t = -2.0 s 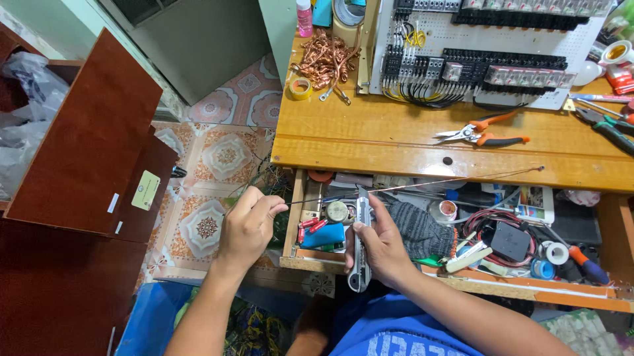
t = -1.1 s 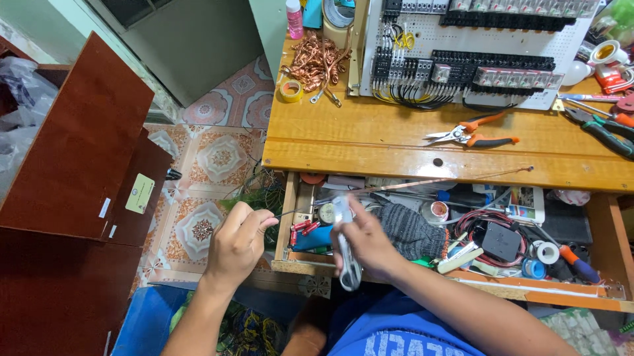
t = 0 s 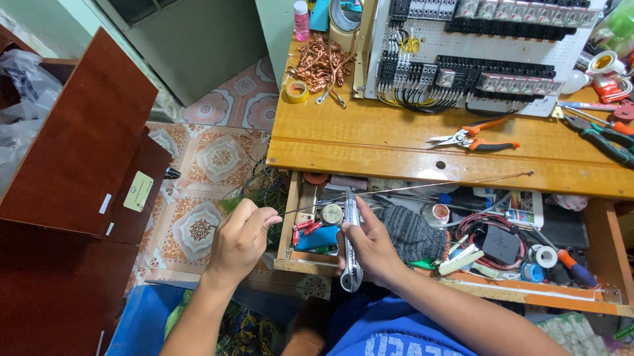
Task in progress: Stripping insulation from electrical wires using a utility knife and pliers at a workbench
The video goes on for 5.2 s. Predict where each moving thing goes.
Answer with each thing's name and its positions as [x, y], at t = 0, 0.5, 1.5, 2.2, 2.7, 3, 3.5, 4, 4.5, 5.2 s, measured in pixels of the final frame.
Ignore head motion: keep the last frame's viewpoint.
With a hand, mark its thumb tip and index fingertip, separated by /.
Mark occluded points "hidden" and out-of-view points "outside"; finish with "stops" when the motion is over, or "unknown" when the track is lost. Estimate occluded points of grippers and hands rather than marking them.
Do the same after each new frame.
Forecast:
silver utility knife: [352, 241] [348, 237] [367, 242] [365, 244] [360, 245] [359, 249] [352, 242] [349, 241] [313, 274] [361, 251]
left hand: [277, 215]/[273, 213] [274, 213]/[275, 214] [276, 203]/[272, 208] [278, 207]/[273, 211] [278, 212]/[274, 213] [278, 214]/[275, 216] [277, 213]/[274, 217] [275, 214]/[274, 214] [271, 217]/[277, 218] [256, 214]/[253, 219]
right hand: [343, 224]/[342, 196] [340, 220]/[337, 191] [360, 230]/[354, 193] [358, 230]/[353, 192] [354, 232]/[350, 197] [352, 234]/[351, 198] [345, 229]/[342, 191] [339, 223]/[333, 200] [305, 260]/[292, 216] [355, 237]/[350, 199]

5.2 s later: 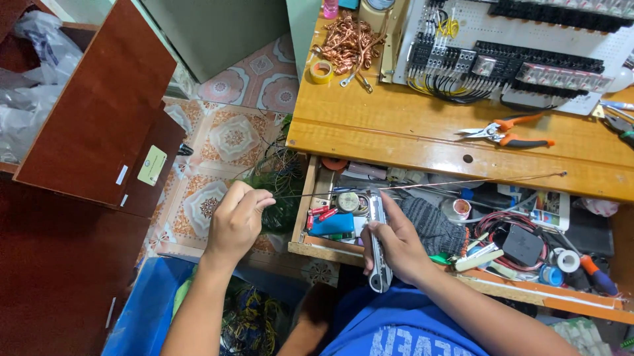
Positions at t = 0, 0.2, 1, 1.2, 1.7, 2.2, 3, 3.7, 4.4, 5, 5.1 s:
silver utility knife: [377, 241] [374, 242] [333, 249] [362, 243] [369, 244] [334, 249] [371, 250] [375, 250] [373, 247] [363, 241] [363, 243]
left hand: [273, 196]/[269, 201] [275, 202]/[272, 203] [274, 209]/[270, 210] [272, 204]/[269, 206] [274, 209]/[271, 211] [269, 214]/[267, 211] [269, 212]/[269, 208] [270, 212]/[269, 212] [273, 216]/[272, 217] [269, 214]/[271, 215] [265, 214]/[269, 213]
right hand: [372, 227]/[369, 187] [368, 226]/[371, 187] [324, 236]/[319, 200] [355, 227]/[353, 190] [362, 227]/[362, 190] [325, 232]/[316, 200] [363, 230]/[360, 194] [368, 229]/[362, 205] [365, 224]/[355, 198] [354, 220]/[350, 203] [354, 219]/[348, 199]

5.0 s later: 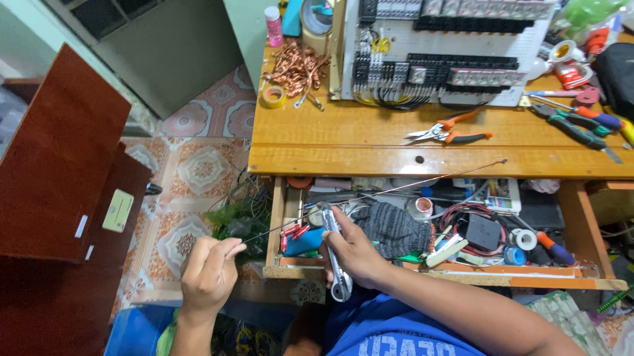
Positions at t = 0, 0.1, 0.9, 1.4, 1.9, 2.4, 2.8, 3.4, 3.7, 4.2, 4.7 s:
silver utility knife: [335, 253] [335, 255] [346, 256] [336, 250] [331, 245] [325, 241] [323, 240] [338, 255] [339, 255] [328, 245] [314, 262]
left hand: [237, 242]/[239, 243] [233, 243]/[237, 241] [242, 217]/[241, 220] [243, 231]/[243, 235] [237, 235]/[244, 233] [242, 234]/[242, 233] [241, 234]/[244, 231] [240, 226]/[241, 229] [240, 229]/[239, 231] [240, 239]/[241, 238] [238, 239]/[237, 237]
right hand: [323, 234]/[318, 219] [323, 234]/[315, 215] [336, 236]/[329, 213] [328, 227]/[327, 203] [319, 222]/[316, 212] [313, 218]/[311, 212] [311, 217]/[313, 217] [328, 236]/[319, 207] [328, 237]/[318, 208] [316, 223]/[311, 208] [299, 241]/[295, 238]

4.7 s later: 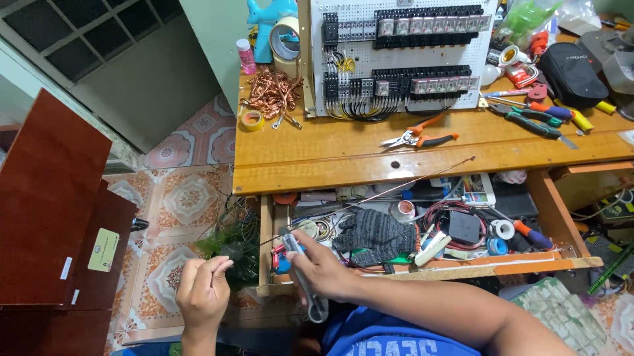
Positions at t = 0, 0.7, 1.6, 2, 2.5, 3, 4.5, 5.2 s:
silver utility knife: [303, 275] [324, 267] [296, 277] [327, 267] [317, 265] [300, 274] [321, 269] [322, 270]
right hand: [287, 256]/[283, 253] [309, 245]/[309, 247] [280, 256]/[284, 257] [318, 249]/[309, 223] [304, 240]/[299, 226] [285, 252]/[285, 253] [312, 248]/[301, 224] [308, 248]/[297, 237]

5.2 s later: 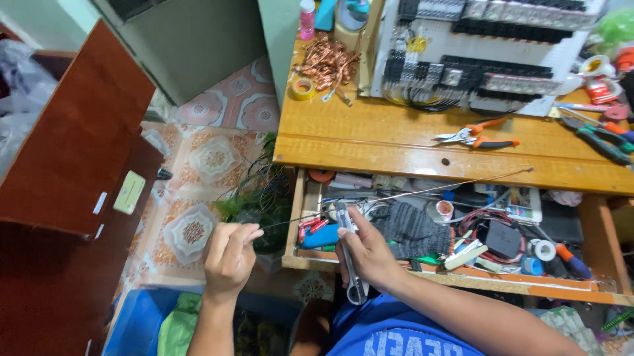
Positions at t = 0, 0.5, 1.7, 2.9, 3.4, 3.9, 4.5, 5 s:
silver utility knife: [351, 254] [355, 261] [340, 244] [310, 248] [334, 247] [326, 243] [310, 234] [335, 246]
long thin partly stripped copper wire: [394, 196] [390, 202] [387, 189] [392, 188] [389, 190] [385, 187] [386, 183] [384, 190]
left hand: [247, 225]/[257, 228] [253, 227]/[254, 228] [253, 219]/[257, 220] [261, 215]/[255, 216] [250, 209]/[248, 209] [245, 215]/[252, 216] [248, 215]/[253, 214] [246, 209]/[246, 209]
right hand: [340, 229]/[330, 217] [343, 238]/[336, 215] [330, 220]/[325, 213] [302, 226]/[295, 209] [329, 226]/[325, 203] [316, 218]/[308, 207] [302, 210]/[301, 208] [325, 221]/[315, 208]

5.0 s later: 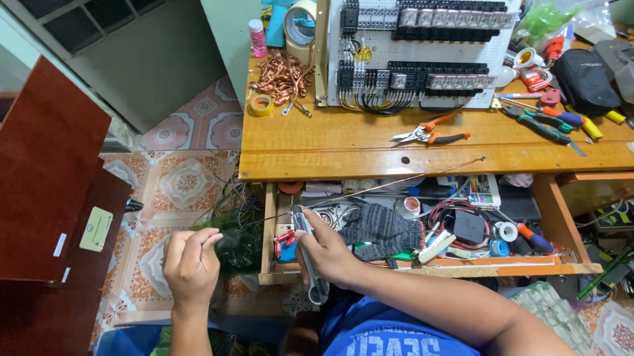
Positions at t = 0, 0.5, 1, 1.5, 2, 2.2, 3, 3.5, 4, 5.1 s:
silver utility knife: [308, 255] [300, 251] [282, 250] [275, 247] [295, 261] [313, 263] [251, 285] [252, 285] [259, 286] [259, 283]
left hand: [215, 230]/[215, 231] [221, 236]/[220, 239] [221, 238]/[221, 237] [223, 234]/[223, 234] [216, 233]/[219, 234] [224, 235]/[220, 237] [215, 245]/[214, 246] [215, 247]/[215, 247] [214, 251]/[214, 250] [213, 252]/[219, 253]
right hand: [295, 232]/[284, 220] [289, 231]/[284, 207] [270, 227]/[274, 229] [267, 223]/[262, 215] [278, 241]/[279, 238] [304, 240]/[290, 245] [227, 269]/[224, 267] [223, 269]/[216, 261] [231, 271]/[226, 254] [234, 269]/[222, 246]

